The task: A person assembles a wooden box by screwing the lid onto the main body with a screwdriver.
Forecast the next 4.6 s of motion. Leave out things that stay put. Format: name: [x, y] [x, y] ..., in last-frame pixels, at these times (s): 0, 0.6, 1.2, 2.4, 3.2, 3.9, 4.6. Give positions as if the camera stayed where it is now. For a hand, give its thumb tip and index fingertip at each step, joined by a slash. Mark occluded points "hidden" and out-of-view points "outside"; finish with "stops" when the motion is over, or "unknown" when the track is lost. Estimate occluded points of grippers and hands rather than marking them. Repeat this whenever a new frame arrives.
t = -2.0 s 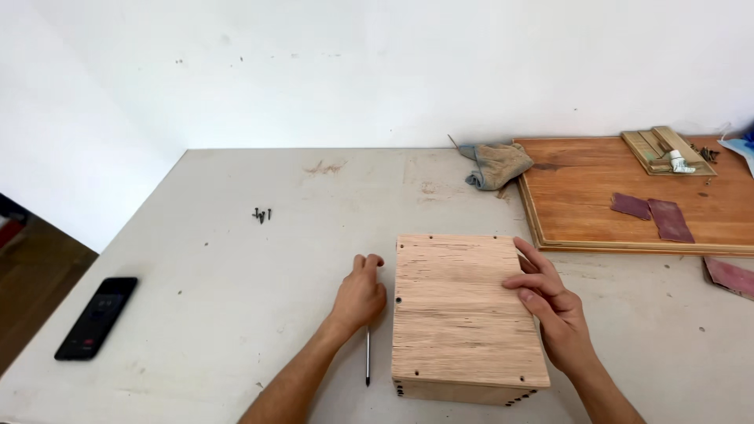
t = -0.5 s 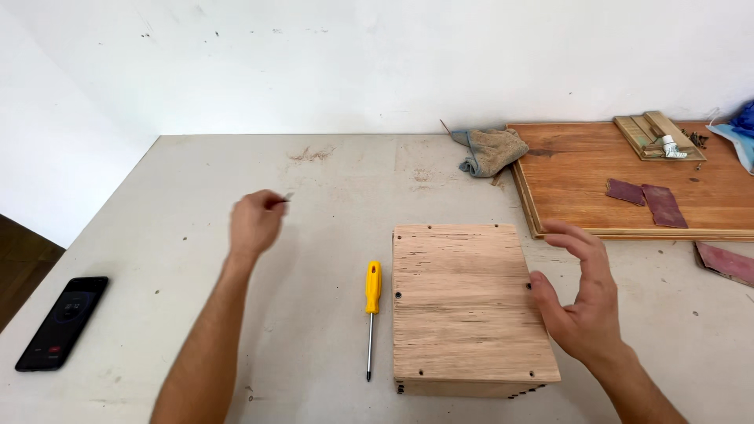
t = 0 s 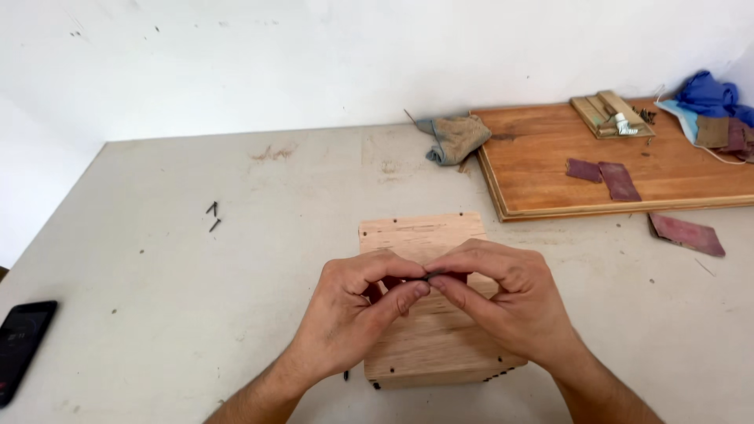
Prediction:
small black screw: [432, 276] hidden hidden hidden [503, 359] stops
left hand: [419, 284]/[429, 276] [396, 354]/[394, 360] [389, 383]/[379, 389] [391, 384]/[389, 378] [394, 390]/[392, 377] [389, 390]/[389, 379] [388, 388]/[385, 381]
right hand: [436, 280]/[427, 269] [499, 360]/[483, 354] [506, 371]/[505, 370] [509, 385]/[508, 374] [503, 372]/[503, 361] [488, 299]/[470, 258] [441, 315]/[418, 280]

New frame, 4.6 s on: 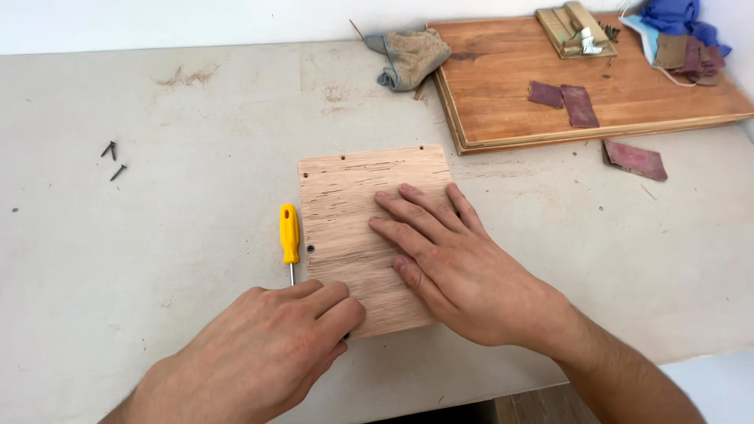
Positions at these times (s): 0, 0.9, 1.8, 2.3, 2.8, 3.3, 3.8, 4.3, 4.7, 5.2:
yellow-handled screwdriver: [291, 260] [291, 260] [293, 255] [161, 175] [511, 290] [548, 270] [595, 274] [606, 235] [552, 236] [577, 286]
small black screw: [469, 304] [469, 304] [469, 304] [469, 304] [475, 311] [480, 301] [553, 340] [630, 371] outside hidden
left hand: [342, 342]/[337, 336] [346, 337]/[342, 333] [303, 230]/[274, 215] [167, 140]/[135, 41] [525, 310]/[490, 216] [603, 265]/[552, 189] [680, 237]/[639, 156] [716, 208]/[640, 184] [551, 142]/[578, 172] [708, 226]/[686, 249]
right hand: [398, 262]/[370, 222] [466, 315]/[497, 309] [463, 310]/[489, 315] [459, 316]/[445, 287] [453, 304]/[451, 302] [457, 298]/[458, 303] [447, 301]/[458, 300] [487, 275]/[446, 260] [488, 279]/[448, 270] [482, 272]/[466, 284]

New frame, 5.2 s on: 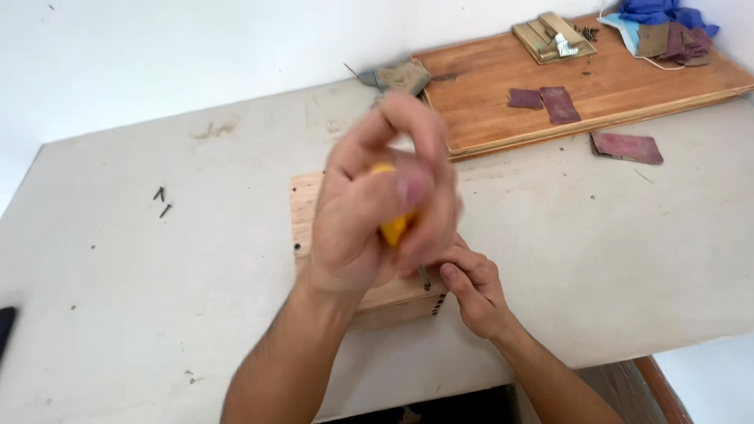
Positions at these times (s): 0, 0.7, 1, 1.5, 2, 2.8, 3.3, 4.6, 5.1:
yellow-handled screwdriver: [397, 226] [436, 210] [437, 220] [444, 221] [433, 224] [449, 229] [436, 217] [432, 204] [436, 219]
left hand: [441, 171]/[442, 189] [426, 171]/[403, 183] [429, 202]/[434, 183] [437, 179]/[455, 178] [408, 168]/[452, 171] [473, 200]/[477, 186] [457, 178]/[437, 154] [466, 161]/[480, 159] [463, 163]/[444, 225]
right hand: [444, 261]/[436, 275] [447, 265]/[423, 269] [448, 264]/[437, 283] [438, 269]/[436, 282] [428, 278]/[419, 280] [420, 267]/[454, 270] [420, 275]/[411, 276] [404, 304]/[401, 275] [398, 292]/[412, 274]

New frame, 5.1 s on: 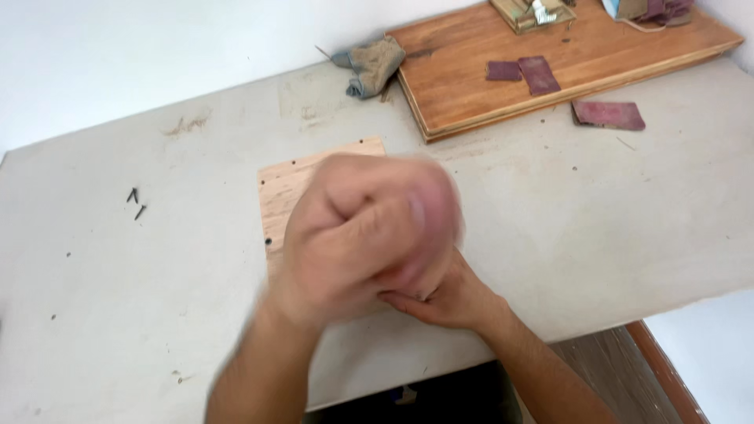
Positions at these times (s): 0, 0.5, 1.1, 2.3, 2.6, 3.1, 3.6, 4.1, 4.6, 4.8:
yellow-handled screwdriver: [387, 214] [392, 230] [411, 226] [392, 192] [376, 206] [360, 225] [409, 169] [397, 169] [71, 290] [86, 300]
small black screw: hidden [408, 284] hidden hidden [398, 278] [392, 277] stops
left hand: [405, 152]/[397, 219] [449, 161]/[439, 231] [460, 167]/[468, 191] [442, 143]/[440, 164] [387, 120]/[431, 166] [367, 144]/[401, 193] [450, 134]/[459, 174] [434, 156]/[426, 179] outside/[71, 206] [0, 270]/[87, 230]
right hand: [381, 284]/[394, 264] [390, 304]/[397, 274] [391, 293]/[385, 264] [392, 287]/[397, 246] [381, 295]/[392, 254] [392, 285]/[402, 251] [433, 383]/[440, 357] [408, 292]/[417, 250] [382, 288]/[389, 261] [330, 278]/[315, 267]

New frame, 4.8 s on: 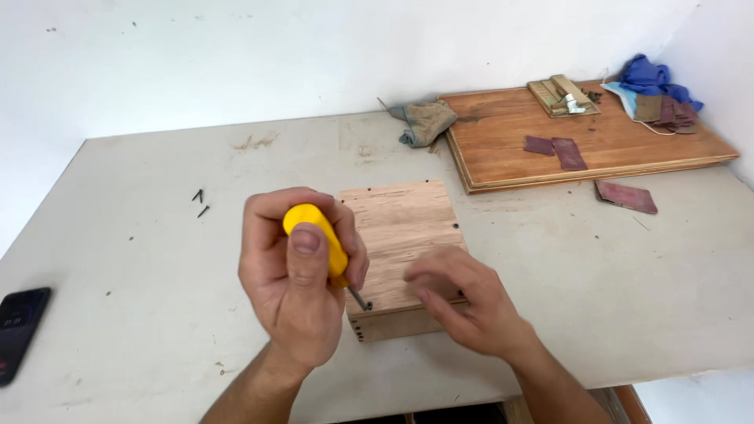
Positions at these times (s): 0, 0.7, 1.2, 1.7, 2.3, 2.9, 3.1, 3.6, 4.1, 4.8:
yellow-handled screwdriver: [330, 258] [334, 255] [332, 262] [337, 263] [368, 276] [351, 249] [353, 259] [359, 245] [367, 250] [342, 248]
left hand: [306, 226]/[324, 212] [315, 224]/[335, 207] [322, 229]/[325, 214] [308, 219]/[349, 216] [332, 226]/[382, 222] [372, 236]/[340, 212] [330, 225]/[363, 204] [372, 235]/[355, 207] [378, 238]/[387, 206] [366, 242]/[335, 204]
right hand: [420, 287]/[407, 276] [370, 292]/[375, 304] [372, 302]/[369, 312] [370, 306]/[359, 299] [374, 308]/[370, 296] [367, 302]/[372, 304] [365, 305]/[360, 302] [367, 305]/[377, 310] [365, 303]/[370, 305] [361, 303]/[373, 301]

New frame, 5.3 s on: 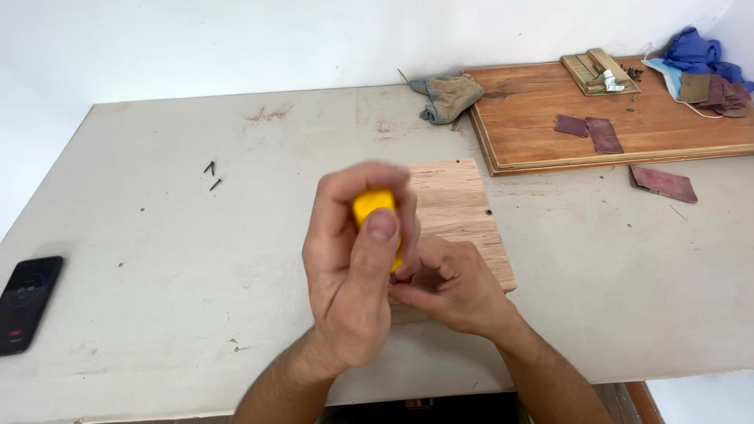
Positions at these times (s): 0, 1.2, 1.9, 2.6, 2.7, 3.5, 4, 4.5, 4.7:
yellow-handled screwdriver: [383, 236] [370, 233] [381, 222] [415, 249] [413, 220] [388, 247] [399, 223] [401, 234] [429, 240]
left hand: [396, 221]/[398, 176] [394, 194]/[397, 239] [384, 208]/[388, 239] [437, 271]/[460, 278] [425, 189]/[452, 184] [412, 231]/[419, 266] [417, 214]/[439, 231] [388, 179]/[437, 189] [429, 209]/[472, 222]
right hand: [389, 287]/[402, 285] [397, 312]/[393, 273] [397, 310]/[396, 271] [398, 306]/[393, 251] [397, 309]/[399, 265] [398, 308]/[395, 262] [396, 307]/[394, 255] [393, 311]/[399, 266] [392, 307]/[405, 295]

